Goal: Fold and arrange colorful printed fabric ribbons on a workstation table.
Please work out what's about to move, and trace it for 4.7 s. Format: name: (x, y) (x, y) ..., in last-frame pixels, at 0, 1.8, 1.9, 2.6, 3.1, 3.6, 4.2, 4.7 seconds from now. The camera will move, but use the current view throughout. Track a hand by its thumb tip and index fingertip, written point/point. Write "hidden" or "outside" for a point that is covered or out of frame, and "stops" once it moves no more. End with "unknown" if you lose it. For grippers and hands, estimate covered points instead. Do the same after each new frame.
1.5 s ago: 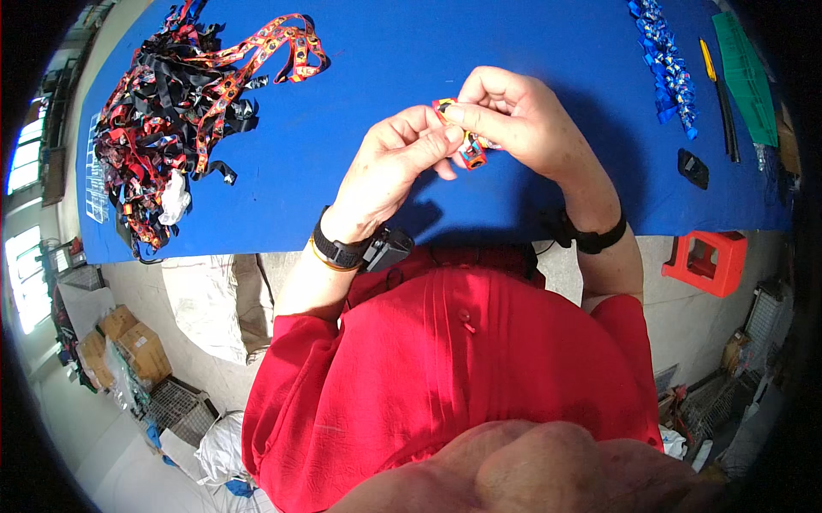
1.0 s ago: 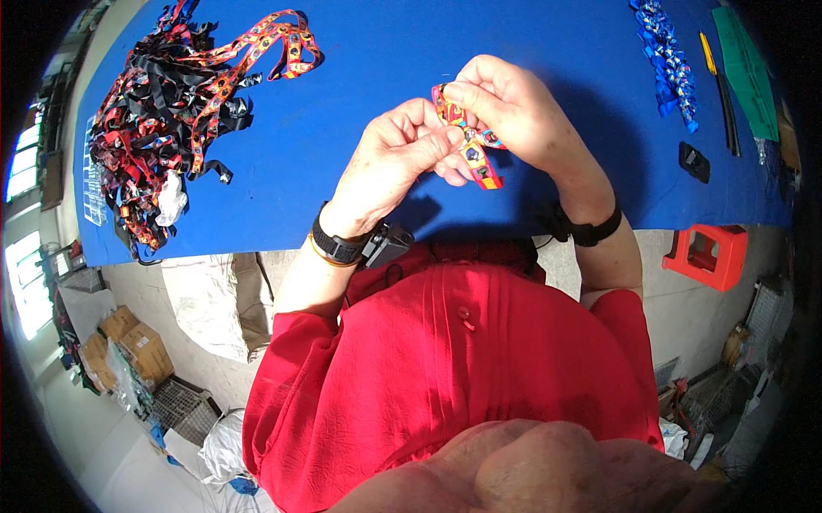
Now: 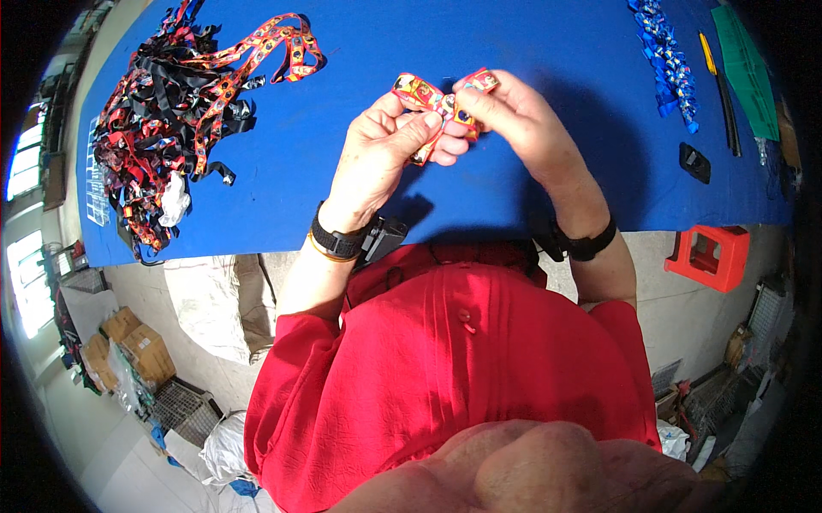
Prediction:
red printed ribbon bow: (446, 106) (441, 130) (441, 130) (446, 119) (454, 105) (446, 132) (448, 137) (449, 138)
left hand: (430, 114)/(445, 105) (436, 122)/(437, 121) (436, 121)/(436, 122) (436, 123)/(450, 121) (436, 129)/(448, 133) (435, 152)/(424, 137) (399, 183)/(417, 153) (431, 186)/(454, 143)
right hand: (468, 90)/(460, 90) (454, 113)/(451, 110) (454, 115)/(451, 111) (466, 96)/(461, 95) (468, 104)/(461, 110) (457, 128)/(463, 121) (483, 179)/(493, 159) (488, 172)/(501, 177)

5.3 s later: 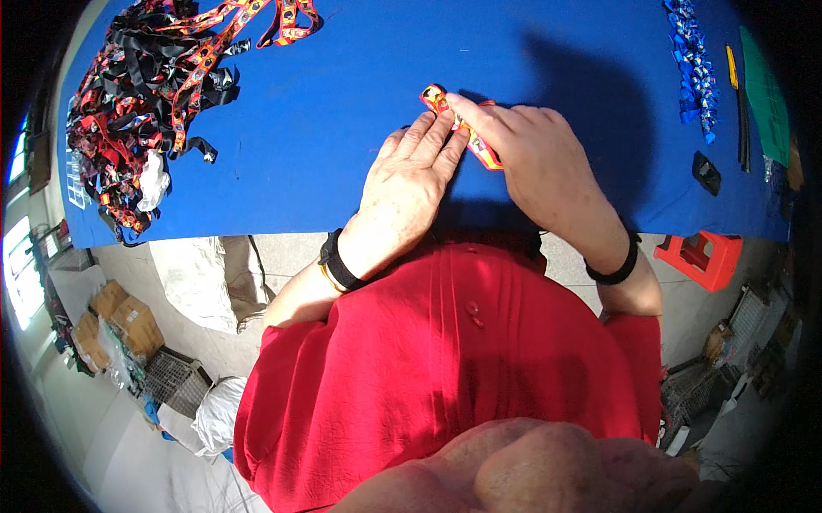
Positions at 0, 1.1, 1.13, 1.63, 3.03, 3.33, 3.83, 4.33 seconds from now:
red printed ribbon bow: (460, 123) (454, 122) (455, 122) (451, 122) (445, 132) stops
left hand: (443, 171)/(460, 129) (402, 180)/(419, 146) (403, 177)/(420, 145) (408, 161)/(411, 144) (423, 181)/(446, 142) (421, 185)/(441, 144) (408, 177)/(404, 157) (419, 177)/(411, 160)
right hand: (489, 141)/(464, 102) (497, 179)/(493, 152) (496, 177)/(494, 151) (486, 159)/(492, 150) (507, 183)/(493, 158) (530, 222)/(504, 175) (529, 391)/(536, 462) (557, 401)/(570, 483)

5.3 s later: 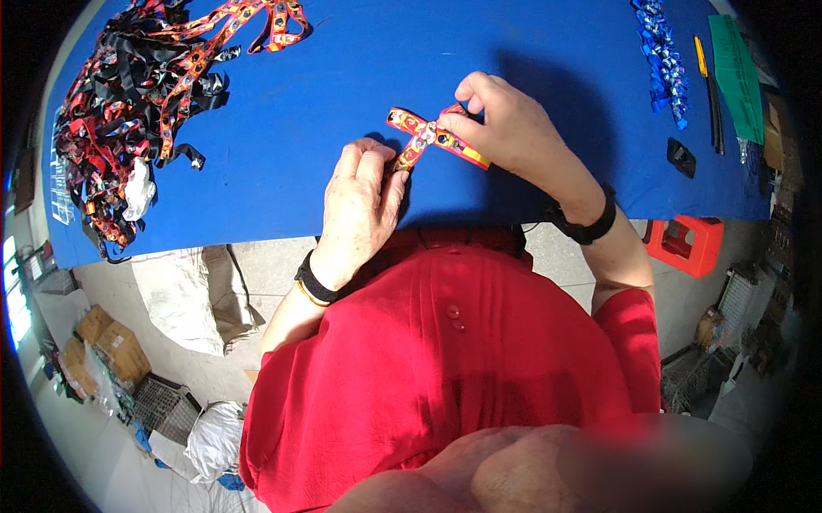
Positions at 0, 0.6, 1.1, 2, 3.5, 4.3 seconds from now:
red printed ribbon bow: (430, 133) (408, 146) (405, 135) (403, 130) (400, 137) outside
left hand: (400, 173)/(392, 156) (405, 161)/(397, 141) (398, 146)/(394, 139) (398, 147)/(402, 137) (396, 148)/(395, 141) (405, 162)/(401, 164)
right hand: (457, 116)/(470, 100) (429, 136)/(425, 122) (419, 149)/(419, 139) (417, 133)/(408, 134) (411, 132)/(411, 133) outside

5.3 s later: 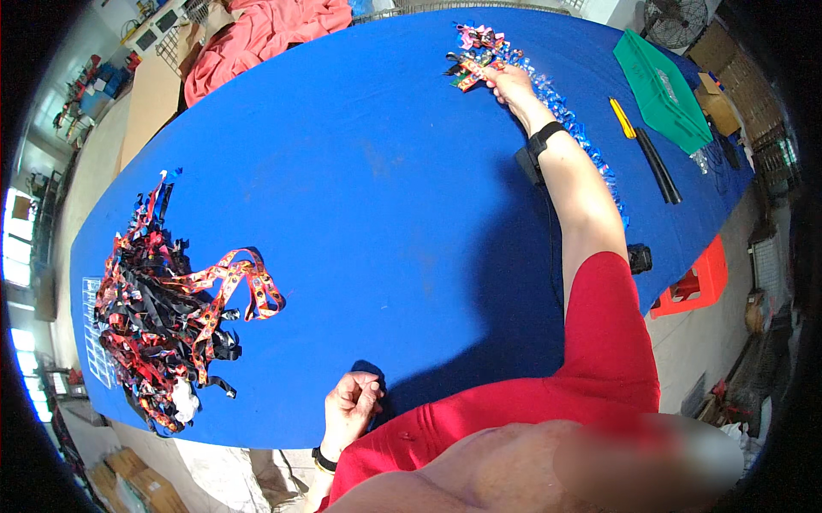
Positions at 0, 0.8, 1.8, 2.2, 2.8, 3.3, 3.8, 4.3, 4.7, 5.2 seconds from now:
left hand: (373, 385)/(375, 381) (373, 385)/(374, 384) (373, 384)/(374, 382) (372, 383)/(373, 381) (380, 378)/(382, 381) (385, 381)/(384, 376) (279, 412)/(269, 402) (242, 406)/(231, 398) (221, 394)/(196, 381) (204, 364)/(187, 349)
right hand: (480, 68)/(485, 78) (486, 74)/(493, 87) (499, 77)/(511, 75) (489, 93)/(480, 87) (502, 97)/(495, 85) (435, 258)/(405, 235) (439, 300)/(399, 266) (434, 306)/(402, 262) stops

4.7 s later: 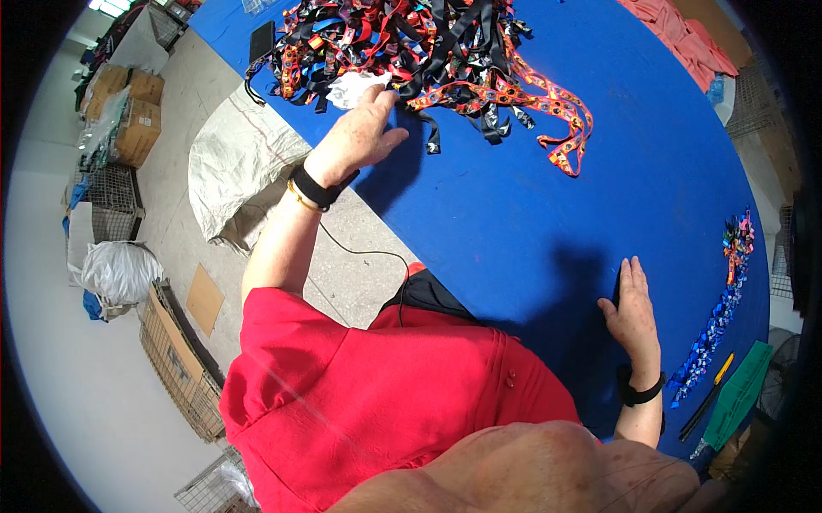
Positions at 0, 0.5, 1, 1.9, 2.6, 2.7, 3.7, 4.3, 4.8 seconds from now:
red and yellow printed ribbon strip: hidden hidden hidden hidden (419, 30) (427, 31) (539, 272) (548, 267) (552, 283)
left hand: (401, 133)/(395, 97) (410, 98)/(408, 71) (417, 109)/(422, 97) (402, 68)/(413, 42) (440, 63)/(434, 59) (440, 71)/(437, 66) (541, 266)/(544, 271) (442, 193)/(442, 191) (523, 266)/(541, 247)

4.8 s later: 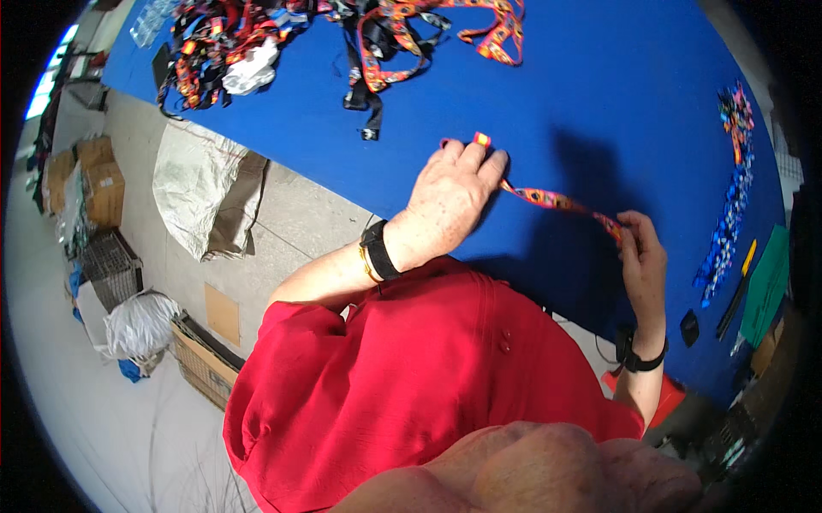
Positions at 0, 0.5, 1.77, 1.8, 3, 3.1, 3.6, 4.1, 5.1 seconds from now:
red and yellow printed ribbon strip: (527, 195) (530, 223) (477, 138) (476, 138) (458, 132) (460, 132) (394, 130) stops
pink patterned ribbon: hidden hidden (318, 13) (318, 13) (308, 10) (309, 15) (456, 77) (516, 141) (459, 123)
blue and white striped ribbon: hidden hidden hidden hidden hidden hidden (378, 64) (453, 152) (421, 131)
left hand: (488, 184)/(502, 156) (517, 234)/(507, 224) (352, 91)/(352, 77) (351, 87)/(351, 74) (341, 29)/(342, 22) (345, 36)/(346, 37) (491, 164)/(515, 150) (433, 96)/(445, 94) (349, 67)/(321, 45)
right hand: (625, 230)/(621, 221) (538, 239)/(537, 217) (582, 216)/(584, 184) (581, 216)/(584, 184) (580, 213)/(583, 183) (580, 213)/(584, 182) (563, 205)/(582, 144) (570, 205)/(579, 207) (553, 194)/(541, 165)

